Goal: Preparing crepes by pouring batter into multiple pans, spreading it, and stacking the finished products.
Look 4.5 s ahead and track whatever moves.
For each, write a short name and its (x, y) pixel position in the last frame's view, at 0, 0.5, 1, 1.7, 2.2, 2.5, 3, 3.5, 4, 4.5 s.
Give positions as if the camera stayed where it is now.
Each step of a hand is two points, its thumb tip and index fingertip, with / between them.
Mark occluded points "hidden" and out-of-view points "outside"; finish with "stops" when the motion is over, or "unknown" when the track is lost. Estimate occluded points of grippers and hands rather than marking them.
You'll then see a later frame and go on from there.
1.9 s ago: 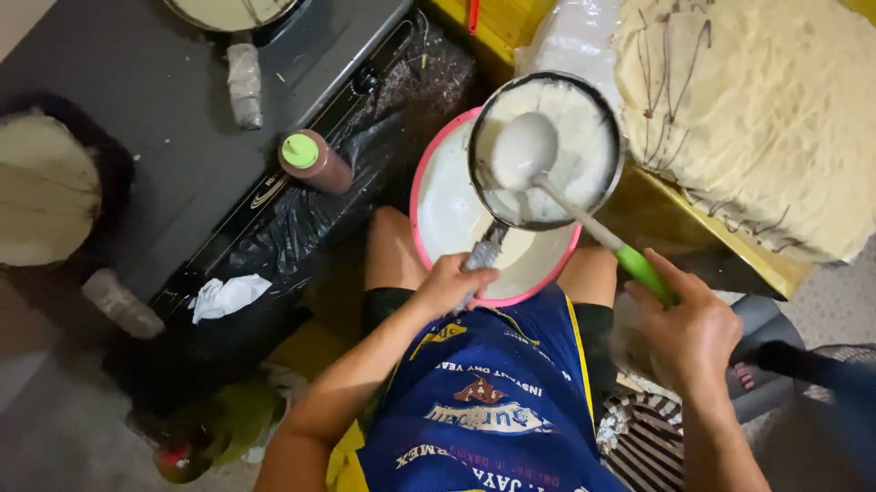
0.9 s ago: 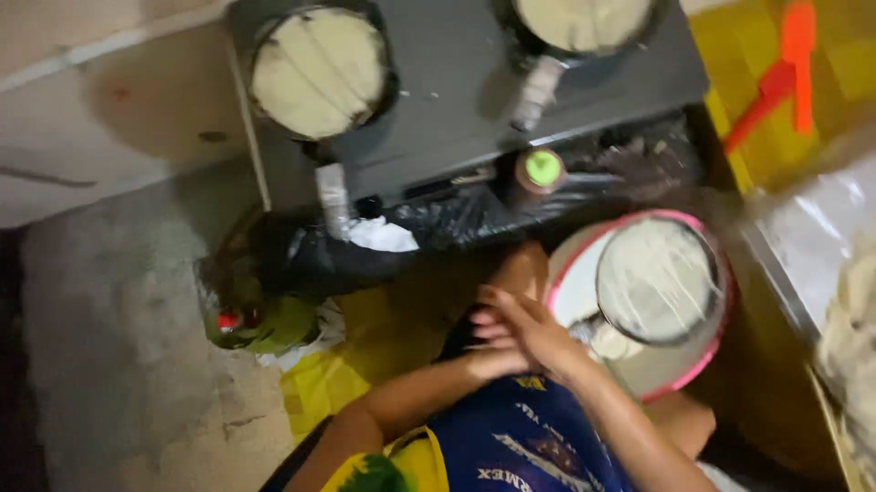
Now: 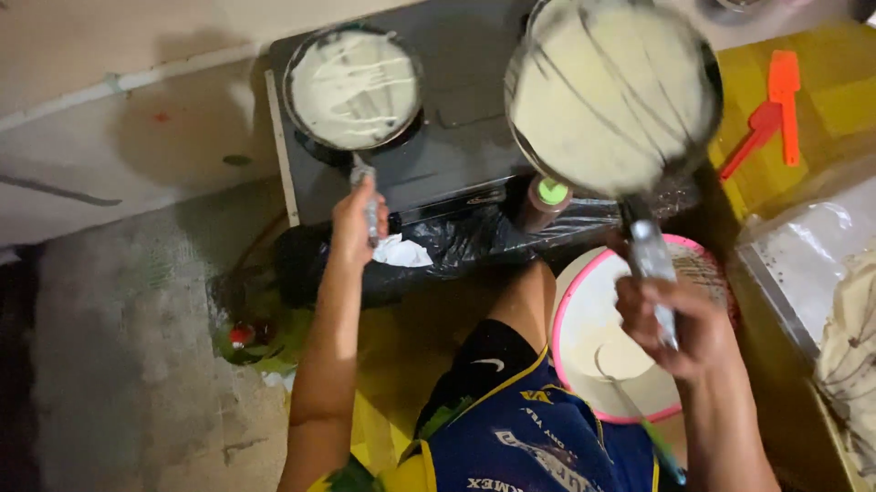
small frying pan with wrapped handle: (353, 90) (342, 106) (350, 105) stops
small frying pan with wrapped handle: (612, 96) outside outside (441, 137) (520, 208) (668, 342) (690, 364) (419, 119) (564, 207) (638, 289)
ladle with green handle: (632, 407) (632, 407) (632, 407) (632, 407) (632, 407) (632, 407) (632, 407) (631, 399) (630, 390) (692, 408)
chocolate squeeze bottle with green cap: (545, 202) (545, 202) (545, 202) (545, 202) (676, 256) (711, 425) (741, 458) (604, 227) (569, 213) (538, 202)
left hand: (371, 180)/(382, 202) (325, 184)/(337, 189) unknown
right hand: (644, 296)/(608, 249) (817, 485)/(803, 457) outside (543, 270)/(555, 272) (648, 239)/(694, 235) (682, 428)/(725, 400) (710, 444)/(760, 440) (570, 242)/(590, 220) (639, 410)/(642, 410) (724, 460)/(725, 452)

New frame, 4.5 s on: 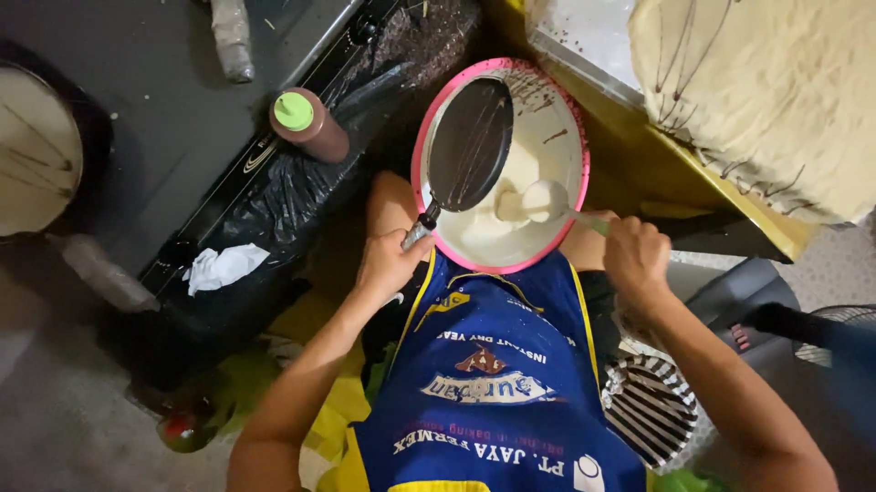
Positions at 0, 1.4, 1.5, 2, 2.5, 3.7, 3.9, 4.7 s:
small frying pan with wrapped handle: (469, 145) (492, 96) (500, 89) (530, 161) (557, 148) (455, 81) (191, 69) outside
ladle with green handle: (575, 216) (559, 139) (551, 155) (562, 151) (583, 141) (531, 243) stops
left hand: (436, 237)/(408, 256) (483, 226)/(481, 235) (487, 217)/(484, 229) (485, 223)/(462, 238) (488, 238)/(476, 254) (434, 265)/(439, 263) (317, 277)/(328, 280) (240, 25)/(253, 52)
right hand: (619, 239)/(618, 231) (641, 221)/(637, 186) (633, 235)/(628, 199) (611, 216)/(622, 189) (636, 214)/(652, 184) (568, 247)/(557, 262) (472, 170)/(468, 151) (472, 30)/(482, 40)

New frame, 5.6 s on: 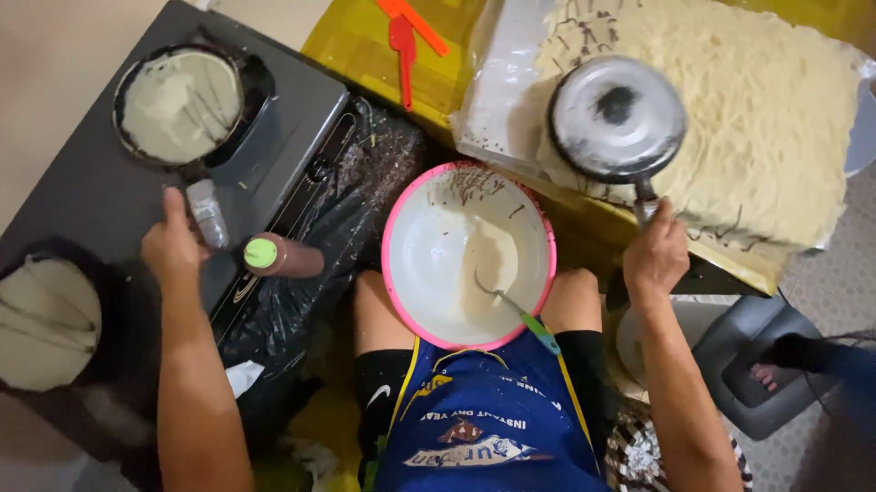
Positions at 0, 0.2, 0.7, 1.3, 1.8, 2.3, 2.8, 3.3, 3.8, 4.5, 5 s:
small frying pan with wrapped handle: (181, 107) (174, 134) stops
small frying pan with wrapped handle: (617, 119) (621, 81) (176, 234) (247, 274) (477, 278) (451, 261) (40, 321) (367, 252) (412, 247) (405, 221) (416, 221)
ladle with green handle: (517, 312) (517, 312) (517, 312) (517, 312) (517, 312) (517, 312) (517, 312) (507, 308) (541, 278) (489, 227) (464, 212)
chocolate squeeze bottle with green cap: (283, 256) (283, 256) (339, 234) (419, 203) (547, 281) (545, 285) (281, 255) stops
left hand: (167, 193)/(189, 218) (200, 247)/(182, 257) (319, 365)/(312, 347) (308, 400)/(311, 401) (454, 357)/(441, 371) (430, 349)/(425, 361) (226, 421)/(235, 422) (378, 367)/(371, 382) (395, 340)/(377, 352) (390, 289)/(387, 305) (426, 325)/(431, 335)
right hand: (658, 227)/(668, 199) (643, 216)/(657, 193) (328, 309)/(341, 326) (388, 228)/(415, 177) (525, 310)/(548, 268) (513, 296)/(559, 275) (282, 284)/(286, 230) (539, 326)/(550, 319) (606, 308)/(605, 298) (579, 284)/(557, 253) (558, 271)/(533, 242)

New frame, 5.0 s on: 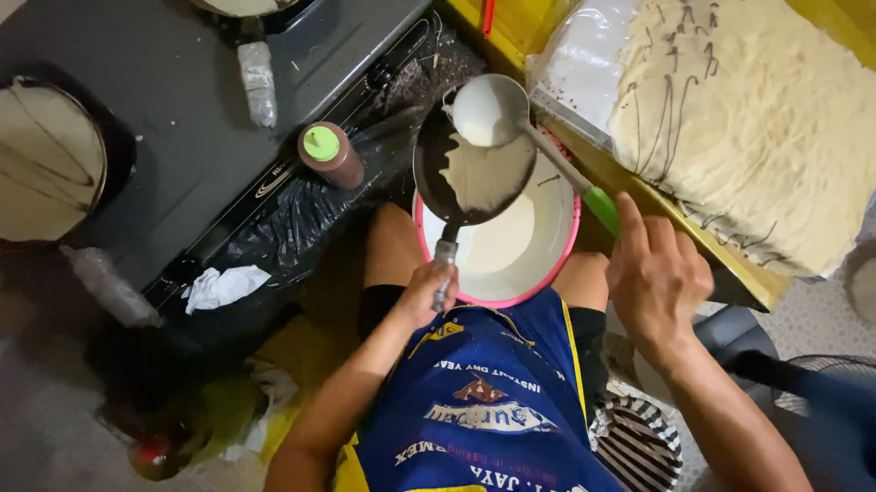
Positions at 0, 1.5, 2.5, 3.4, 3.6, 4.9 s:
small frying pan with wrapped handle: (41, 161) (41, 161) (41, 161) outside (392, 58) outside
small frying pan with wrapped handle: (474, 157) (551, 180) (498, 184) (11, 149) (27, 164) (13, 168)
ladle with green handle: (550, 153) (592, 176) hidden (518, 272) stops
left hand: (452, 267)/(453, 279) (482, 271)/(468, 278) (447, 270)/(436, 278) (130, 263)/(152, 274) (110, 265)/(132, 273) (298, 250)/(226, 237)
right hand: (635, 234)/(624, 198) (637, 261)/(649, 230) (432, 285)/(427, 274) (261, 192)/(270, 180) (481, 236)/(439, 195) (721, 89)/(766, 42)

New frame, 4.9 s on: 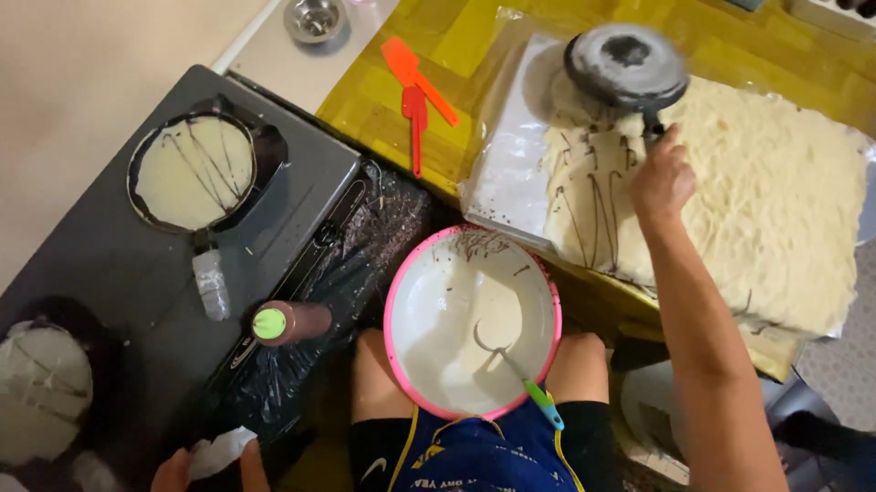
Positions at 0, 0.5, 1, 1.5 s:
small frying pan with wrapped handle: (626, 67) (459, 82) (141, 330) (181, 278)
left hand: (252, 438)/(178, 450) (352, 432)/(326, 414) (337, 491)/(329, 488) (347, 484)/(338, 473)
right hand: (655, 168)/(679, 124) (497, 230)/(496, 261) (201, 416)/(203, 432) (216, 382)/(259, 351)

